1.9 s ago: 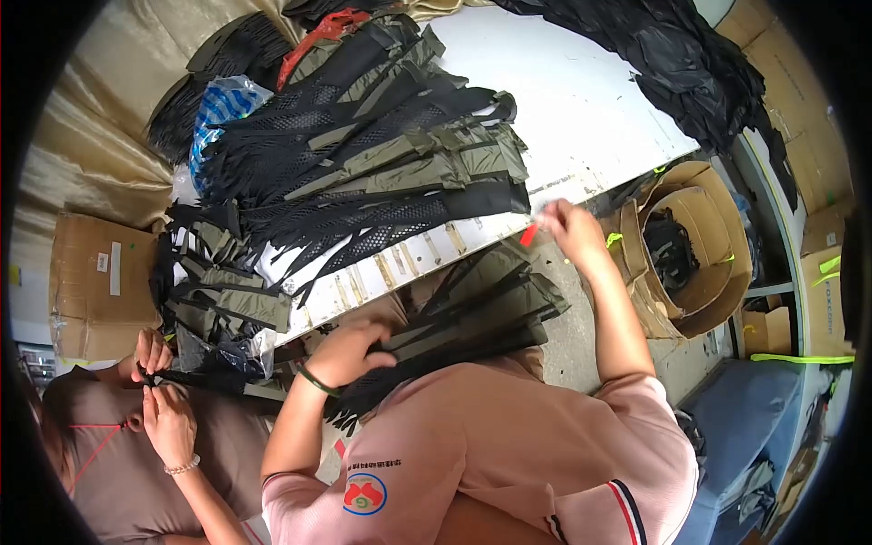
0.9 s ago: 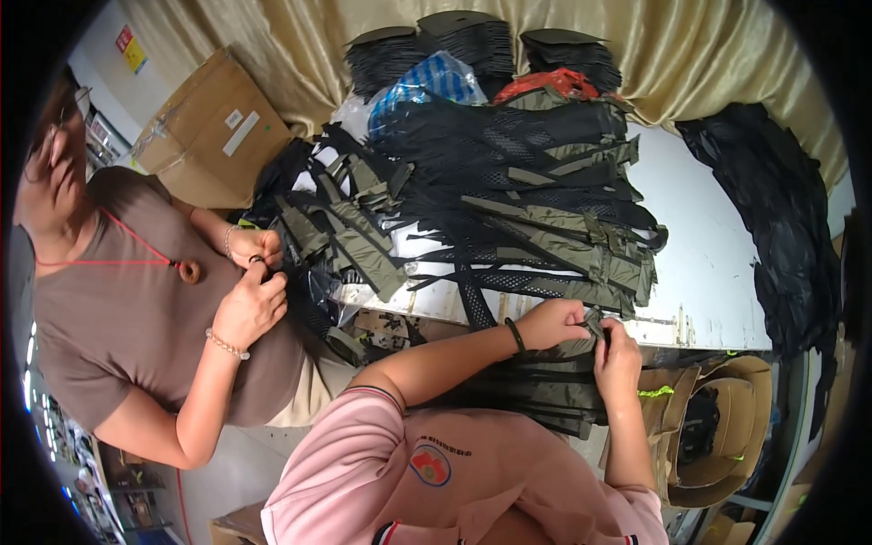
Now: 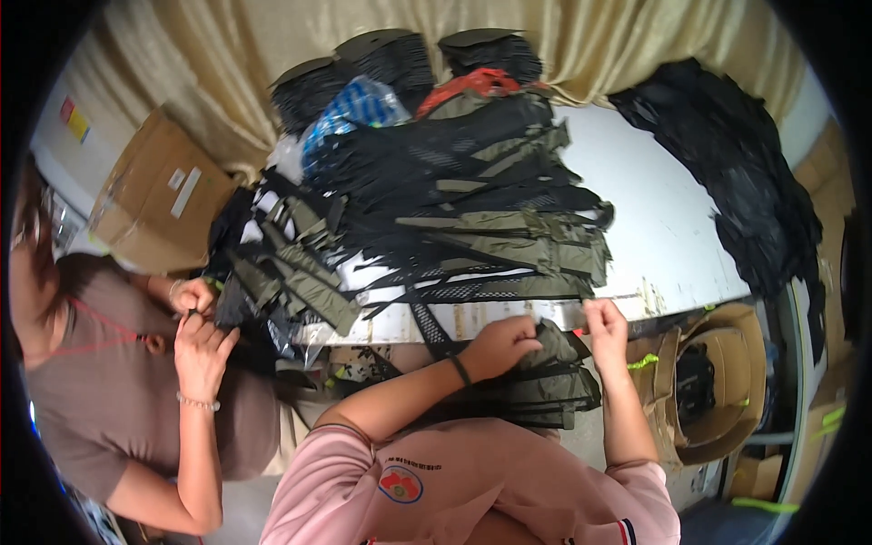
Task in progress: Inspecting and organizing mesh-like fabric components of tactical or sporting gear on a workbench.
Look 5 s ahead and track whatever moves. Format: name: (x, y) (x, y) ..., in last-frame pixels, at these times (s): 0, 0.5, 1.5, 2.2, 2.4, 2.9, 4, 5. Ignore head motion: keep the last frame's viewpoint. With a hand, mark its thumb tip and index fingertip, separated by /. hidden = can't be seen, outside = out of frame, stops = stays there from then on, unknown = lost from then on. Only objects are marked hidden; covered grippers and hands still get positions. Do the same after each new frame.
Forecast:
olive fabric and black mesh strap panel: (534, 360) (514, 344) (513, 345) (499, 338) (506, 349) (509, 363) hidden hidden
olive fabric and black mesh strap panel: (497, 289) (497, 289) (497, 289) (497, 289) (497, 289) (497, 289) (509, 345) (527, 357)
left hand: (539, 347)/(526, 342) (532, 321)/(538, 310) (536, 306)/(549, 296) (535, 294)/(539, 293) (540, 321)/(545, 316) (550, 332)/(545, 327) (543, 330)/(548, 311) (535, 338)/(525, 329)
right hand: (588, 306)/(585, 315) (473, 113)/(442, 89) (564, 305)/(574, 310) (613, 294)/(609, 297) (582, 304)/(591, 302) (547, 314)/(551, 310) (560, 350)/(566, 336) (553, 307)/(559, 320)

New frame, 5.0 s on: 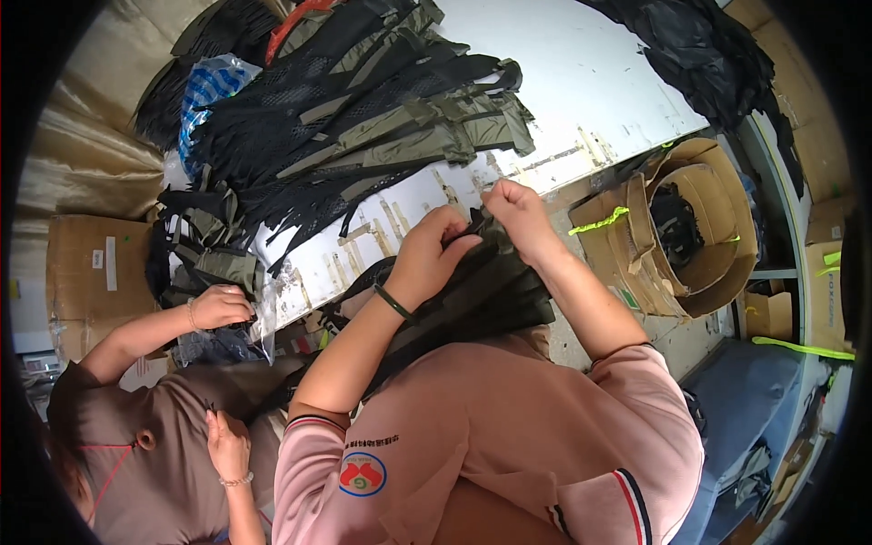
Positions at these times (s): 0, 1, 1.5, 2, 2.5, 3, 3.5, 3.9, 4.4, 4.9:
olive fabric and black mesh strap panel: (463, 272) (420, 285) (435, 288) (444, 286) (431, 280) (431, 280) hidden hidden hidden hidden
olive fabric and black mesh strap panel: hidden hidden hidden (369, 143) (369, 143) (363, 138) (367, 203) (394, 247) (403, 273) (443, 261)
left hand: (472, 243)/(457, 236) (451, 234)/(457, 222) (465, 239)/(466, 250) (438, 358)/(445, 318) (425, 328)/(430, 287) (441, 320)/(440, 289) (474, 194)/(470, 182) (487, 200)/(479, 195) (508, 227)/(495, 221) (466, 222)/(464, 221)
right hand: (482, 200)/(494, 213) (481, 239)/(480, 242) (479, 237)/(481, 236) (534, 255)/(545, 229) (477, 302)/(473, 265) (417, 112)/(432, 86) (493, 194)/(492, 179) (505, 197)/(488, 179) (512, 186)/(521, 188) (510, 179)/(501, 188)

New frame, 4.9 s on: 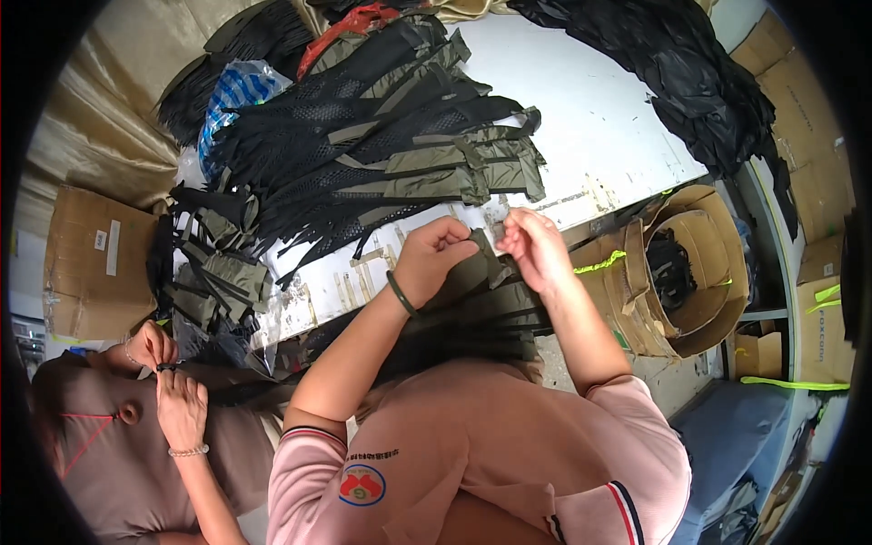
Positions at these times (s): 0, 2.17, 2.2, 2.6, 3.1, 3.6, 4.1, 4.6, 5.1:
olive fabric and black mesh strap panel: (450, 286) (451, 309) (451, 309) hidden hidden hidden hidden hidden hidden
olive fabric and black mesh strap panel: (402, 163) (402, 163) (402, 163) (393, 173) (393, 221) (443, 292) (455, 317) (443, 306) (444, 314)
left hand: (474, 251)/(472, 250) (417, 312)/(407, 310) (415, 300)/(406, 299) (451, 225)/(450, 209) (512, 216)/(499, 212) (497, 259)/(475, 255) (486, 275)/(470, 272) (462, 259)/(466, 251) (475, 270)/(479, 260)
right hand: (517, 214)/(508, 222) (451, 172)/(475, 151) (459, 186)/(487, 161) (473, 151)/(481, 132) (521, 216)/(525, 197) (502, 207)/(507, 214) (482, 240)/(490, 250) (498, 251)/(485, 249) (503, 256)/(504, 257)

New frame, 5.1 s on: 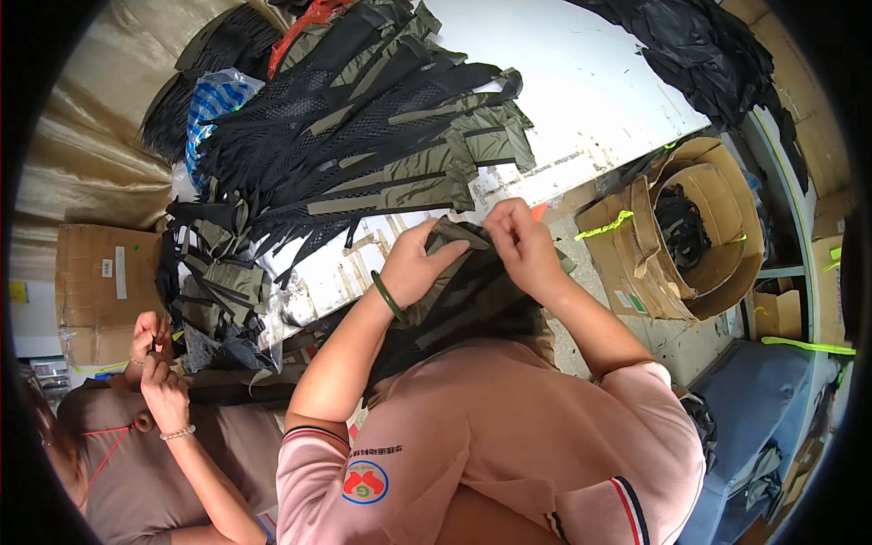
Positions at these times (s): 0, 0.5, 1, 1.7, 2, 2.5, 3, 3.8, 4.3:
olive fabric and black mesh strap panel: (433, 293) (428, 293) (436, 315) (445, 303) (445, 303) hidden hidden hidden hidden
olive fabric and black mesh strap panel: (375, 202) (375, 202) (375, 202) (381, 200) (374, 220) (380, 249) (443, 272) (414, 267) (399, 266)
left hand: (464, 244)/(469, 233) (460, 238)/(465, 239) (467, 306)/(477, 281) (445, 262)/(433, 252) (453, 205)/(447, 199) (464, 214)/(450, 213) (451, 247)/(443, 245) (439, 236)/(442, 226) (427, 222)/(430, 215)
right hand: (494, 227)/(495, 227) (498, 205)/(496, 205) (469, 236)/(464, 239) (455, 188)/(475, 178) (481, 202)/(488, 197) (475, 192)/(480, 187) (473, 202)/(480, 196) (485, 192)/(480, 181) (475, 237)/(455, 224)

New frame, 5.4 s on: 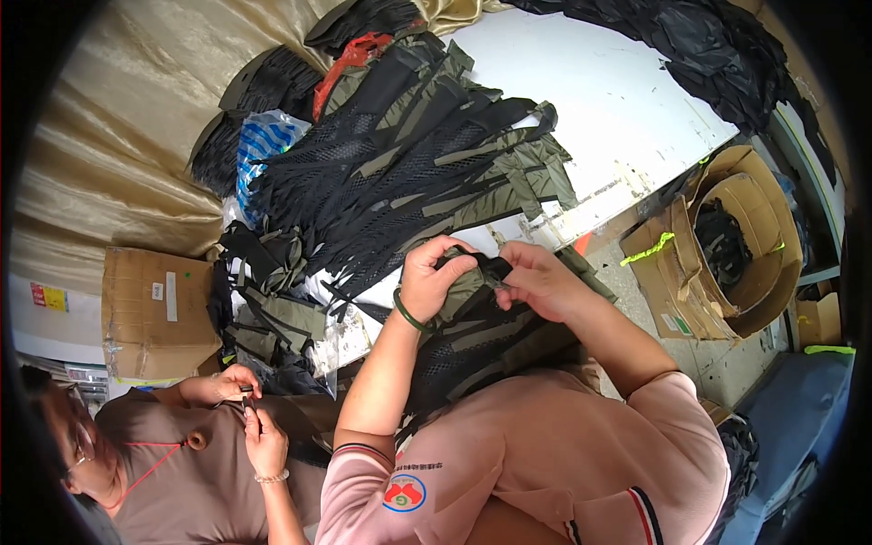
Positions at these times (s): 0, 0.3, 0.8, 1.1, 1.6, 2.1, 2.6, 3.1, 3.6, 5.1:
olive fabric and black mesh strap panel: (452, 302) (456, 315) (478, 294) (507, 329) (496, 329) (496, 329) hidden hidden hidden hidden
olive fabric and black mesh strap panel: hidden hidden hidden (453, 199) (453, 199) (447, 225) (445, 284) (463, 308) (488, 291) (494, 299)
left hand: (474, 264)/(472, 252) (490, 265)/(492, 261) (485, 307)/(489, 294) (441, 380)/(421, 381) (500, 290)/(492, 282) (520, 227)/(506, 222) (538, 248)/(526, 243) (552, 238)/(548, 231) (543, 211)/(545, 189) (530, 220)/(541, 206)
right hand: (501, 279)/(500, 272) (522, 250)/(527, 245) (537, 232)/(545, 239) (630, 241)/(635, 249) (509, 188)/(520, 169) (522, 220)/(523, 213) (547, 206)/(555, 215) (559, 224)/(568, 226) (571, 242)/(545, 220) (580, 211)/(558, 214)

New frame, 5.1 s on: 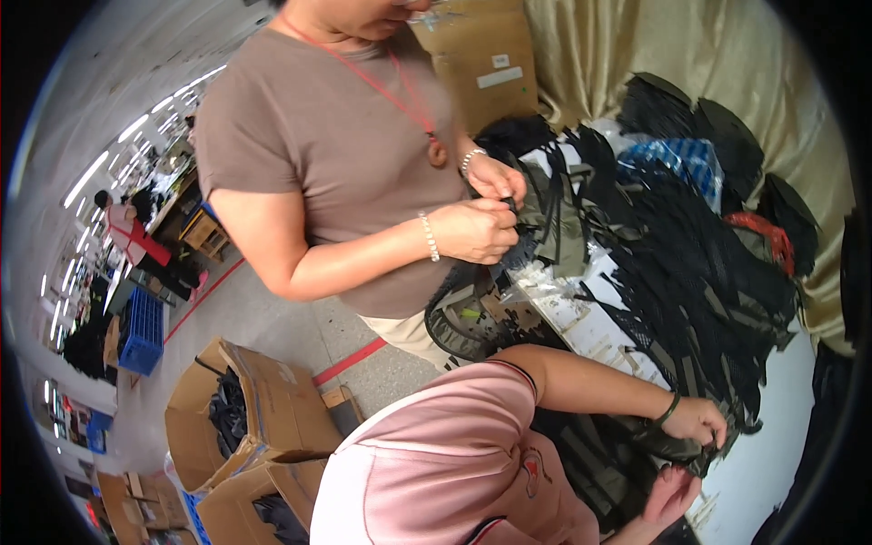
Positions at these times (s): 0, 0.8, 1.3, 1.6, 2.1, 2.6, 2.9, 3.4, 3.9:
olive fabric and black mesh strap panel: (647, 439) (669, 425) (650, 430) (652, 437) (643, 445) (640, 426) (650, 439) (642, 438) (642, 441)
left hand: (706, 447)/(715, 451) (696, 419)/(705, 421) (674, 438)/(679, 431) (682, 433)/(688, 421) (662, 445)/(667, 446) (680, 407)/(667, 429) (681, 424)/(676, 432) (671, 424)/(665, 431) (673, 426)/(670, 432)
right hand: (705, 477)/(703, 462) (676, 461)/(681, 445) (717, 468)/(718, 467) (664, 447)/(684, 446) (673, 448)/(685, 448) (689, 449)/(684, 455) (682, 445)/(682, 451) (672, 455)/(677, 456) (674, 447)/(679, 453)

